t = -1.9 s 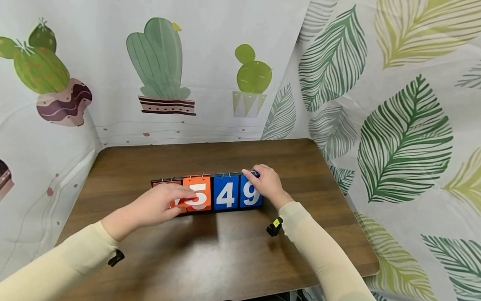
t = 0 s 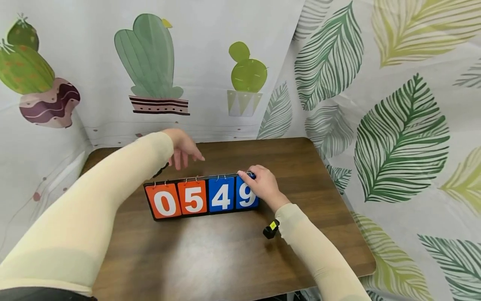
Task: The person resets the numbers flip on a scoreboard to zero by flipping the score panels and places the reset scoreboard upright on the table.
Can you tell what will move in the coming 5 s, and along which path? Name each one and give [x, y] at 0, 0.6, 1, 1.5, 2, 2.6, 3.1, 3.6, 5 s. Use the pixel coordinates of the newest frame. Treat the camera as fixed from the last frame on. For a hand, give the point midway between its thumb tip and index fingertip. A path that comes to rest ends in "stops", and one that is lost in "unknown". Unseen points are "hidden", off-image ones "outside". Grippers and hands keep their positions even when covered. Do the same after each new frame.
left hand: [196, 159] [198, 176] [195, 175] [198, 177] [196, 176] [191, 163] [190, 157] stops

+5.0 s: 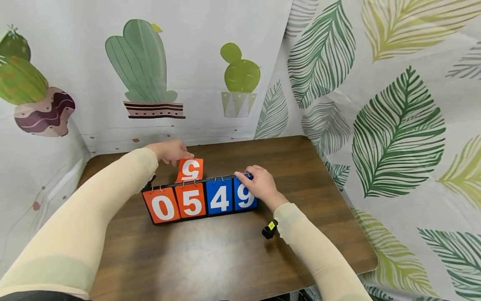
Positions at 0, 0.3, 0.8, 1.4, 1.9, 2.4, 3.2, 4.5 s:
orange number card (4 front, 5 back): [190, 170] [189, 164] [188, 159] [187, 168] [187, 181] [184, 188] [190, 202] [191, 200]
left hand: [186, 158] [184, 149] [180, 145] [180, 170] [181, 183] [181, 188] [184, 201] [188, 185]

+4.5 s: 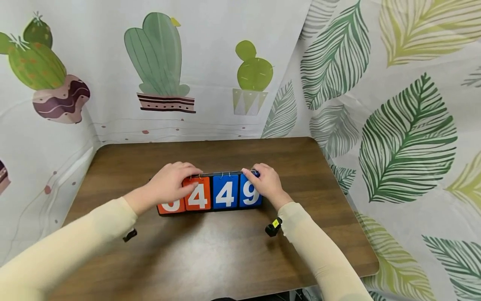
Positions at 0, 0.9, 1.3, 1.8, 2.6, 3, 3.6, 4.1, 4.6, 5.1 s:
orange number card (3 front, 4 back): hidden hidden hidden hidden [201, 166] [200, 165] [198, 162] [199, 162] [199, 159] [198, 154]
left hand: [195, 179] [200, 161] [200, 165] [199, 161] [194, 162] [193, 157] [192, 147] [193, 148] [194, 144] [196, 139]

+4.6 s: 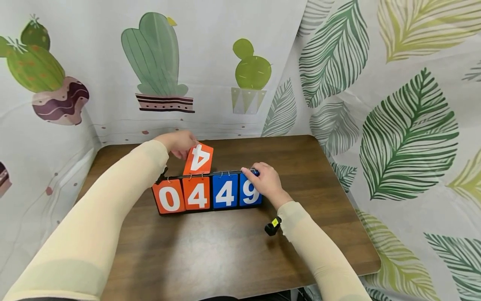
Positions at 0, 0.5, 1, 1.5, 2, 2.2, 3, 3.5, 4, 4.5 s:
orange number card (3 front, 4 back): [198, 159] [197, 153] [194, 154] [195, 173] [191, 180] [191, 184] [196, 199] [198, 201] [198, 194] [197, 194]
left hand: [194, 144] [195, 139] [189, 150] [192, 176] [191, 180] [191, 181] [193, 191] [189, 199] [189, 194] [206, 147]

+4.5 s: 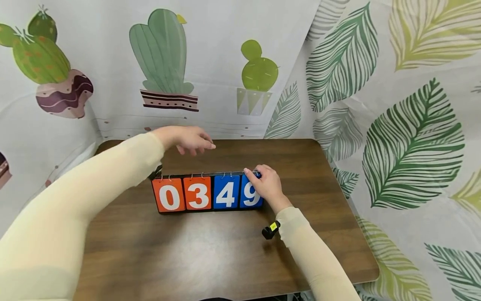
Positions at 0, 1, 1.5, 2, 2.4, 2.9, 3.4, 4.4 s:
orange number card (2 front, 3 back): hidden [200, 168] [200, 164] [200, 162] [201, 164] [200, 166] [202, 163] [199, 153]
left hand: [209, 147] [201, 163] [196, 154] [198, 152] [196, 154] [193, 155] [199, 156] [194, 140]

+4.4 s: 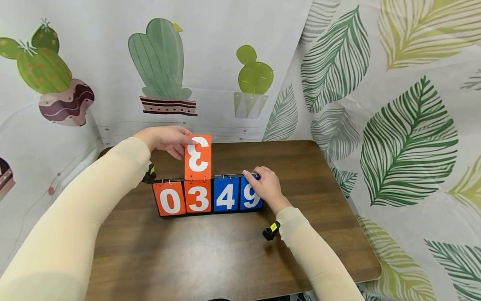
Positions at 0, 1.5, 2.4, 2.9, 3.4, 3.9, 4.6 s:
orange number card (2 front, 3 back): [198, 156] [195, 190] [197, 205] [200, 204] [199, 197] stops
left hand: [193, 144] [189, 190] [191, 205] [191, 206] [192, 204] [212, 157] [208, 172]

